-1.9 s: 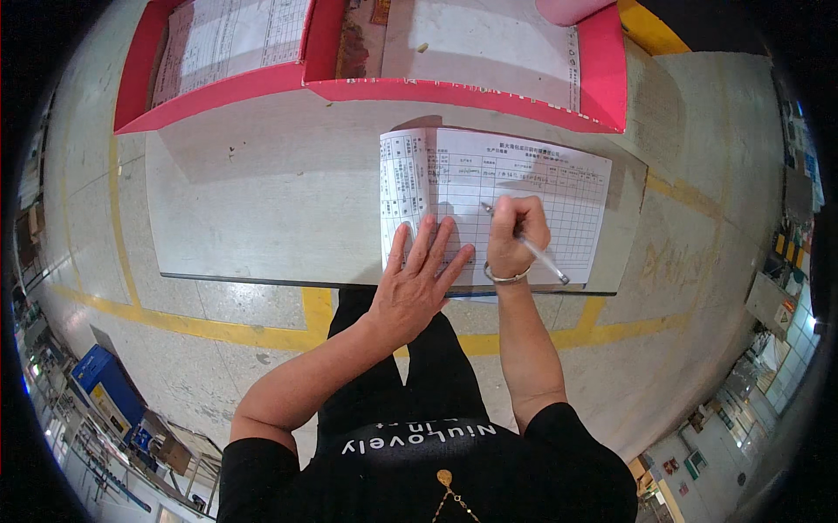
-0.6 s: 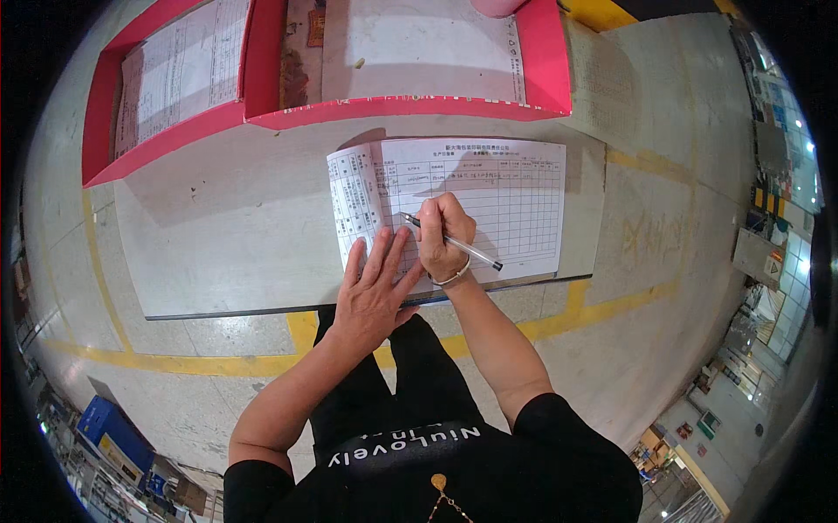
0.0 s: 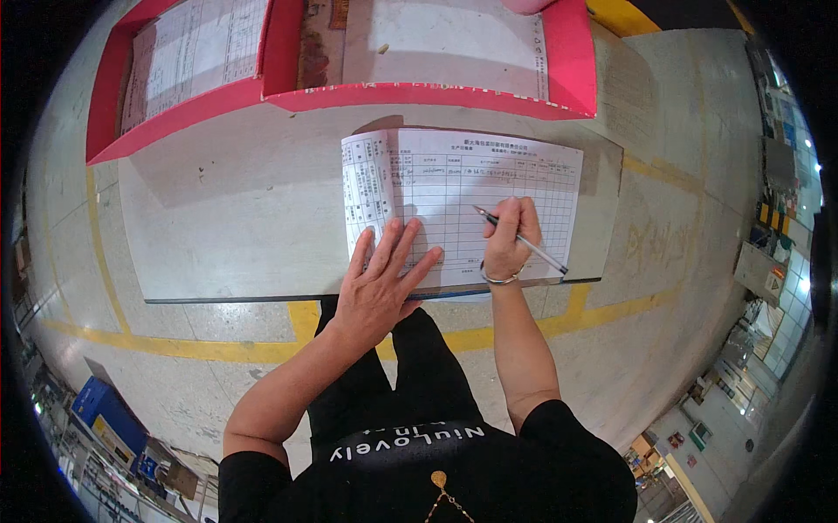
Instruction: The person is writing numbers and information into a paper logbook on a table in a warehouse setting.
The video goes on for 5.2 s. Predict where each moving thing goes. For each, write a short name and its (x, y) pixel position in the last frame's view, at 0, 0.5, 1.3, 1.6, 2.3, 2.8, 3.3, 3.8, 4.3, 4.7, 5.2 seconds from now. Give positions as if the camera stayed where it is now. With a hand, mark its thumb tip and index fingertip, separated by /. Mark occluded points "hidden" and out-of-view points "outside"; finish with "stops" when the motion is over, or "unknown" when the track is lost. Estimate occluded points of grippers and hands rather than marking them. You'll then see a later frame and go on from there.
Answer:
clear pen with black tip and end: (521, 239) (459, 225) (455, 226) (455, 226) (454, 229) (457, 228) (462, 234) (520, 234) (509, 231) (452, 232) (452, 225)
right hand: (506, 198)/(497, 217) (437, 179)/(437, 199) (436, 179)/(436, 199) (435, 178)/(436, 196) (436, 180)/(435, 198) (438, 180)/(438, 201) (438, 188)/(443, 209) (500, 186)/(497, 208) (484, 185)/(483, 207) (431, 182)/(432, 200) (432, 177)/(434, 197)

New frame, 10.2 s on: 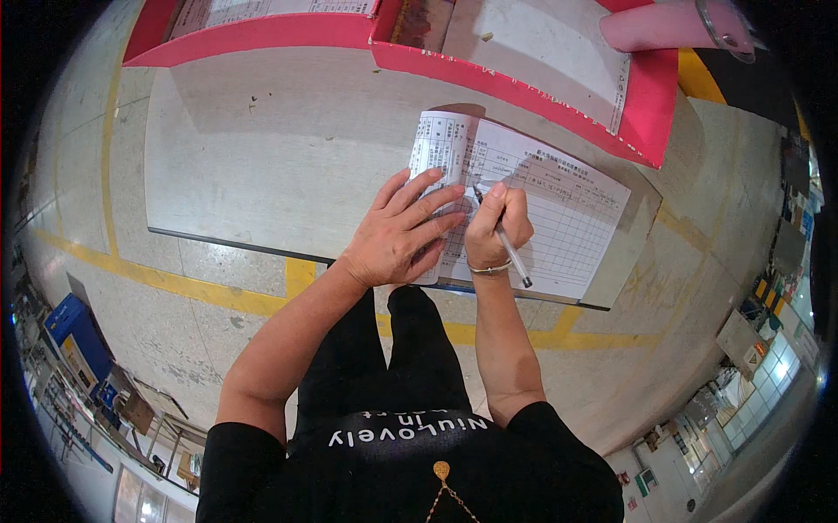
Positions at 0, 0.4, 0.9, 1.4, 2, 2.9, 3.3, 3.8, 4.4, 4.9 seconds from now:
clear pen with black tip and end: (503, 237) (502, 229) (504, 225) (518, 229) (519, 215) (514, 228) (511, 230) (517, 239) (550, 251) (543, 246)
right hand: (498, 185)/(492, 205) (498, 179)/(491, 197) (502, 173)/(492, 191) (515, 180)/(502, 196) (516, 163)/(504, 174) (512, 176)/(502, 196) (508, 178)/(500, 198) (514, 188)/(503, 207) (549, 201)/(537, 223) (543, 196)/(533, 216)

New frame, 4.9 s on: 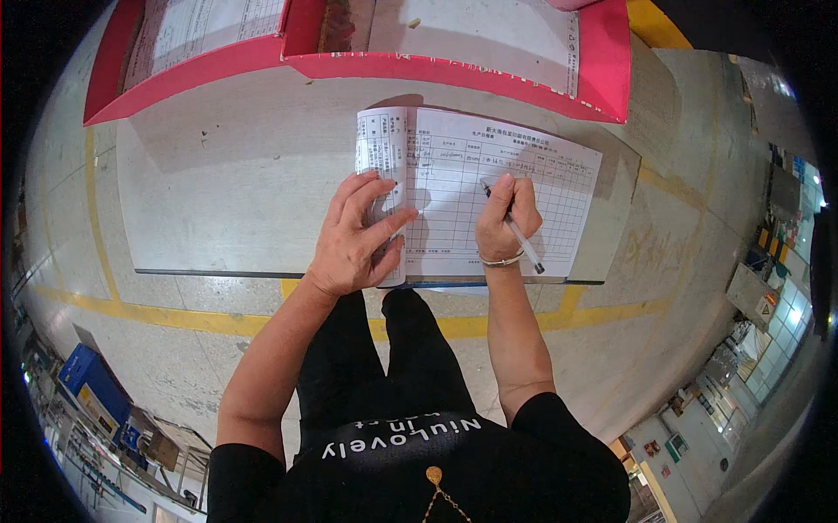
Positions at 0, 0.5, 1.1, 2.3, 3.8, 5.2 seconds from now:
right hand: (504, 176)/(499, 198) (505, 175)/(501, 199) (508, 174)/(504, 202) (522, 183)/(515, 208) stops

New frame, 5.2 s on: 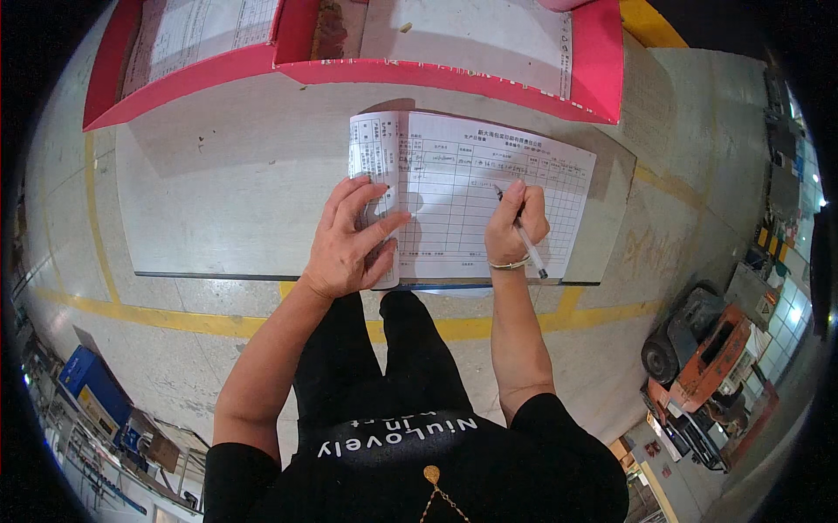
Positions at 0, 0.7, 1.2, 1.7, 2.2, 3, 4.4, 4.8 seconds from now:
clear pen with black tip and end: (521, 231) (527, 240) (533, 231) stops
right hand: (516, 181)/(511, 204) (524, 190)/(516, 214) (526, 181)/(521, 204) (524, 181)/(520, 204) (526, 181)/(521, 205) (531, 183)/(524, 207) stops

